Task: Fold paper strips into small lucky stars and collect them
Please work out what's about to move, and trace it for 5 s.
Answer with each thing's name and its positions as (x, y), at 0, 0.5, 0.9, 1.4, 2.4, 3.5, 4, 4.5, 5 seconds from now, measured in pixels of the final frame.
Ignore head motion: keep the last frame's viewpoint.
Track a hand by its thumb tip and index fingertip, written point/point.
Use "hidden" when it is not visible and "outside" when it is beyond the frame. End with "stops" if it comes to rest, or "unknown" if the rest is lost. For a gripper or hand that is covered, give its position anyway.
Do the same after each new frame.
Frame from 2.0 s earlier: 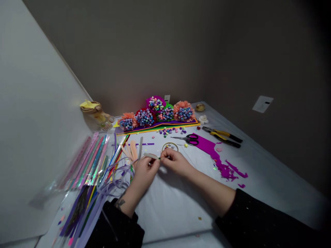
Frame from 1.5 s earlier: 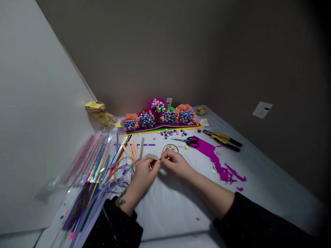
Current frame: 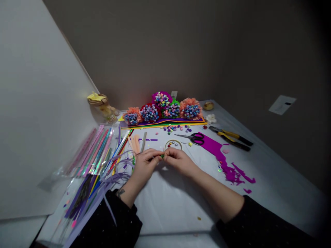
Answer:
left hand: (160, 156)/(165, 155) (161, 157)/(162, 157) (160, 155)/(161, 158) (162, 156)/(162, 159) (158, 152)/(156, 157) (159, 152)/(157, 157) (159, 152)/(157, 158) (158, 152)/(157, 156) (160, 152)/(159, 156)

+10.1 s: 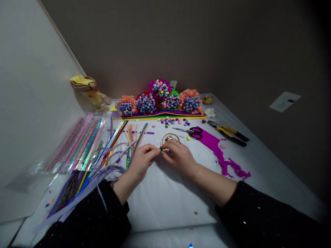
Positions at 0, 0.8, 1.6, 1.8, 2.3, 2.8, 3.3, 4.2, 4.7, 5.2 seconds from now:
shiny green paper strip (lucky star): (161, 149) (162, 151) (162, 152) (162, 151) (160, 150) (156, 145) (147, 140) (148, 140) (148, 141) (159, 148)
black-handled scissors: (190, 132) (190, 132) (190, 132) (190, 132) (189, 132) (188, 130) (164, 149) (165, 147) (167, 147) (181, 133)
left hand: (160, 151)/(158, 154) (160, 152)/(161, 155) (161, 153)/(161, 155) (161, 152)/(161, 154) (160, 150)/(159, 153) (155, 145)/(153, 149) (145, 141)/(146, 143) (147, 141)/(148, 142) (147, 141)/(148, 143) (157, 149)/(158, 151)
right hand: (164, 151)/(161, 150) (167, 152)/(166, 154) (165, 152)/(165, 153) (165, 152)/(165, 154) (192, 134)/(190, 136) (186, 132)/(188, 132) (169, 156)/(172, 150) (170, 155)/(175, 152) (172, 150)/(176, 151) (183, 137)/(181, 140)

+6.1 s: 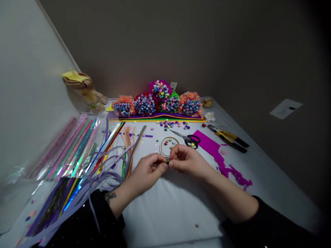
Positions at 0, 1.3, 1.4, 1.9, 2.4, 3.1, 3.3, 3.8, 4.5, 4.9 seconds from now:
left hand: (167, 165)/(167, 166) (163, 163)/(163, 167) (162, 163)/(163, 166) (163, 163)/(164, 166) (162, 161)/(162, 164) (162, 160)/(162, 164) (163, 161)/(162, 165) (162, 160)/(163, 165) (164, 165)/(169, 158) (163, 164)/(169, 159)

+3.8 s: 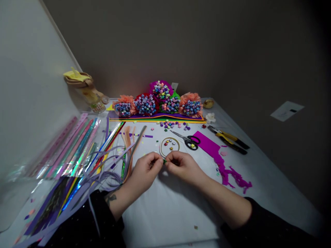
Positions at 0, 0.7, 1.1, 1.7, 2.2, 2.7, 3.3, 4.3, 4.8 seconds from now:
left hand: (162, 160)/(163, 165) (164, 166)/(169, 159) stops

